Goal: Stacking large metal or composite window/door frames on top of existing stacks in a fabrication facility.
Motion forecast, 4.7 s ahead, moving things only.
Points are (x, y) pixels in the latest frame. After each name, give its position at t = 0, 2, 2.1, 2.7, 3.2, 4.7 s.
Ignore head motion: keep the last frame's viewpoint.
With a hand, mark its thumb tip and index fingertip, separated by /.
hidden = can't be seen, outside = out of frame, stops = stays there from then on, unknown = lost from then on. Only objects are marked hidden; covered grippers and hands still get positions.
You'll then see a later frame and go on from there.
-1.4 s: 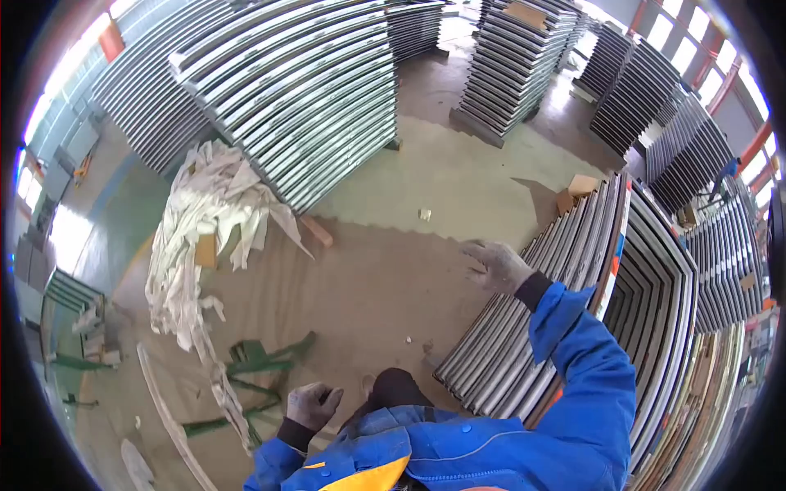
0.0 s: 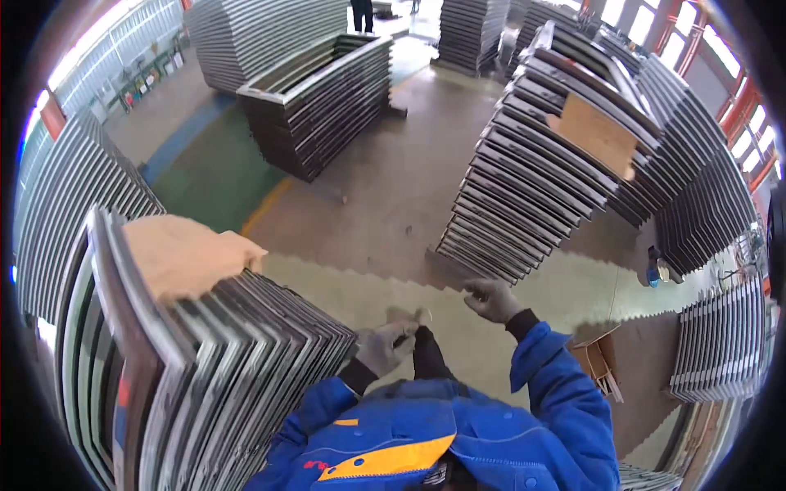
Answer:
left hand: (414, 347)/(414, 335) (427, 26)/(428, 29) (424, 24)/(425, 26) (404, 7)/(401, 5) (382, 3)/(377, 0) (381, 8)/(381, 6)
right hand: (469, 303)/(468, 289) (462, 69)/(465, 73) (464, 74)/(468, 78) (434, 39)/(435, 41) outside (410, 25)/(409, 28)

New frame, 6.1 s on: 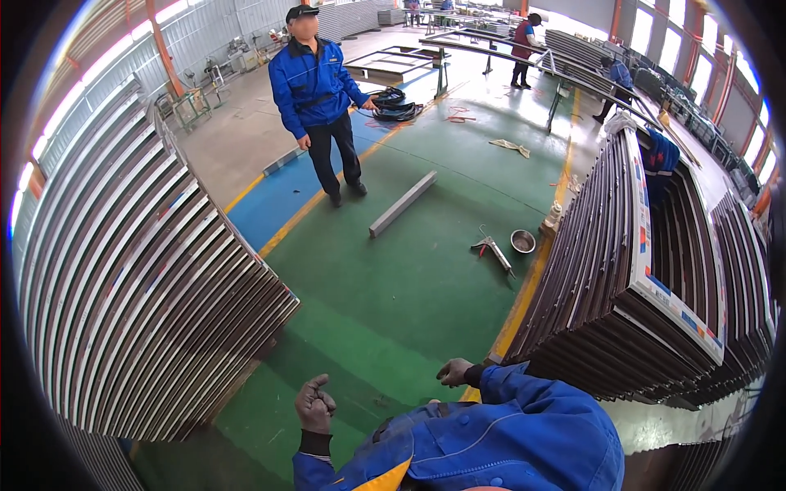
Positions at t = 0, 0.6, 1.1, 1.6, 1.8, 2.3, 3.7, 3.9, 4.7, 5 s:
brown window frame with white protective tape: (68, 160) (68, 160) (68, 160) (68, 160) (68, 160) (68, 160) (68, 165) (85, 145) (143, 56) (186, 34)
left hand: (318, 403)/(325, 380) (316, 399)/(322, 377) (315, 401)/(317, 378) (259, 379)/(259, 367) (214, 356)/(216, 350) (88, 247)/(75, 241) unknown
right hand: (444, 381)/(439, 378) (441, 386)/(436, 383) (414, 387)/(409, 383) (298, 313)/(295, 306) (224, 255)/(219, 247) (82, 130)/(80, 112) (77, 119)/(87, 107) (92, 99)/(106, 87) (213, 45)/(218, 40) (191, 33)/(179, 43)

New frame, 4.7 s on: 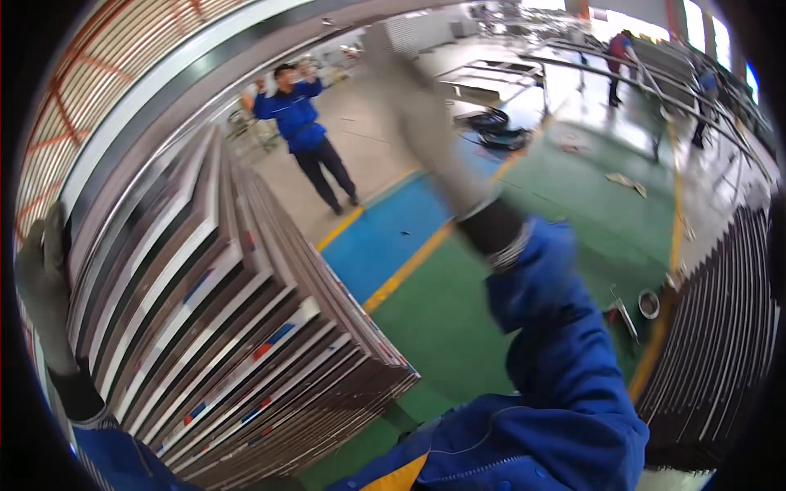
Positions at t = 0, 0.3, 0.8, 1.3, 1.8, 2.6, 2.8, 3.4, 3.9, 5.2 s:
brown window frame with white protective tape: (203, 80) (369, 9) (461, 46) (563, 73) (511, 116) (474, 157) (494, 176) (509, 181) (508, 177) (518, 183)
grey metal support bar: (529, 264) (529, 264) (529, 264) (529, 264) (529, 264) (529, 264) (529, 264) (529, 264) (561, 237) (572, 243)
left hand: (59, 218)/(62, 194) (177, 49)/(189, 29) (175, 119)/(154, 118) (503, 79)/(494, 75) (529, 206)/(514, 204) (545, 225)/(534, 215) (553, 223)/(542, 216) (551, 221)/(541, 215) (551, 228)/(542, 223) (552, 239)/(543, 232)
right hand: (357, 76)/(360, 64) (292, 37)/(255, 66) (509, 48)/(466, 45) (587, 92)/(568, 88) (574, 140)/(557, 147) (557, 212)/(556, 217) (556, 221)/(557, 224) (551, 209)/(559, 221) (563, 209)/(565, 221) (572, 196)/(569, 198)

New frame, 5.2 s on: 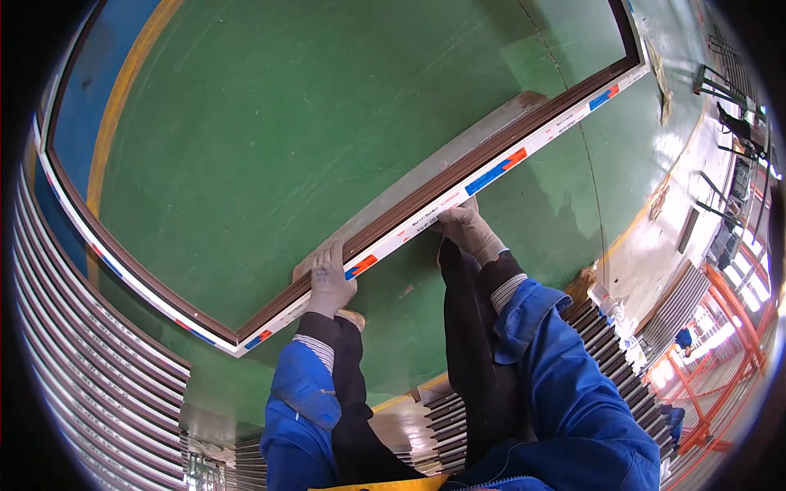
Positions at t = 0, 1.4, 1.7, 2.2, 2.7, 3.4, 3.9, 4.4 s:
brown window frame with white protective tape: (307, 104) (289, 126) (266, 150) (293, 138) (316, 100) (398, 40) hidden hidden
left hand: (353, 272)/(342, 237) (321, 283)/(321, 275) (328, 278)/(328, 276) (325, 281)/(328, 274) (320, 278)/(332, 269) (380, 252)/(376, 214) (382, 298)/(361, 261) (282, 468)/(272, 456)
right hand: (444, 214)/(445, 179) (430, 216)/(433, 219) (328, 256)/(326, 227) (331, 283)/(333, 249) (339, 272)/(337, 236) (530, 126)/(528, 130) (535, 219)/(534, 207) (462, 407)/(468, 387)

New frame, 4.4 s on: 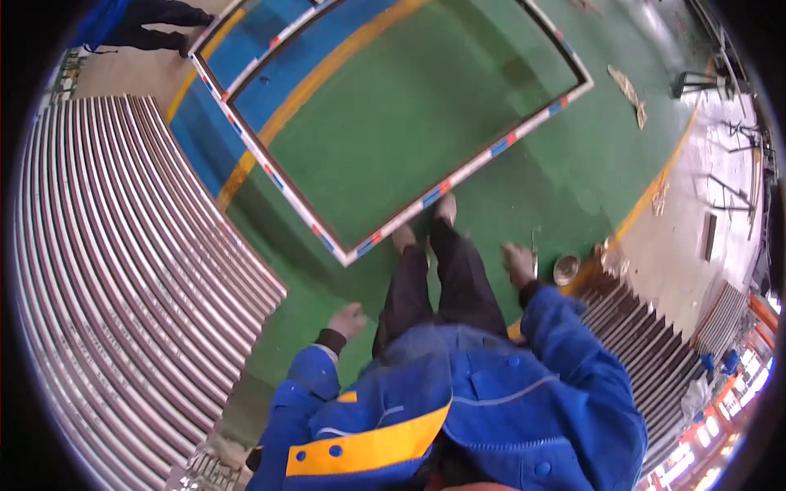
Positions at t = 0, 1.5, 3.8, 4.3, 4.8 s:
brown window frame with white protective tape: hidden hidden hidden outside (443, 21)
left hand: (365, 319)/(359, 312) (152, 449)/(136, 443) unknown

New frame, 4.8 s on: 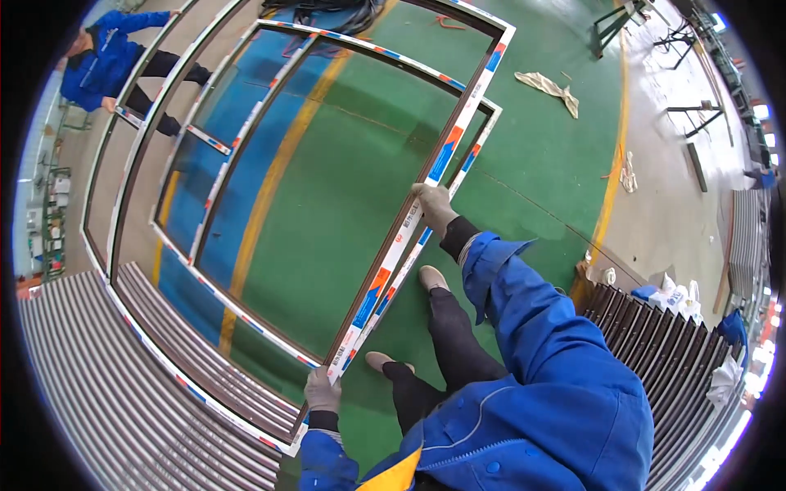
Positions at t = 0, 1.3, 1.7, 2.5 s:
brown window frame with white protective tape: (282, 196) (350, 240) (322, 272) (298, 297)
left hand: (338, 379)/(328, 372) (380, 337)/(373, 321) (367, 348)/(352, 341) (329, 396)/(328, 391)
right hand: (414, 186)/(417, 185) (449, 221)/(449, 225) (440, 237)/(442, 236) (399, 298)/(400, 303)

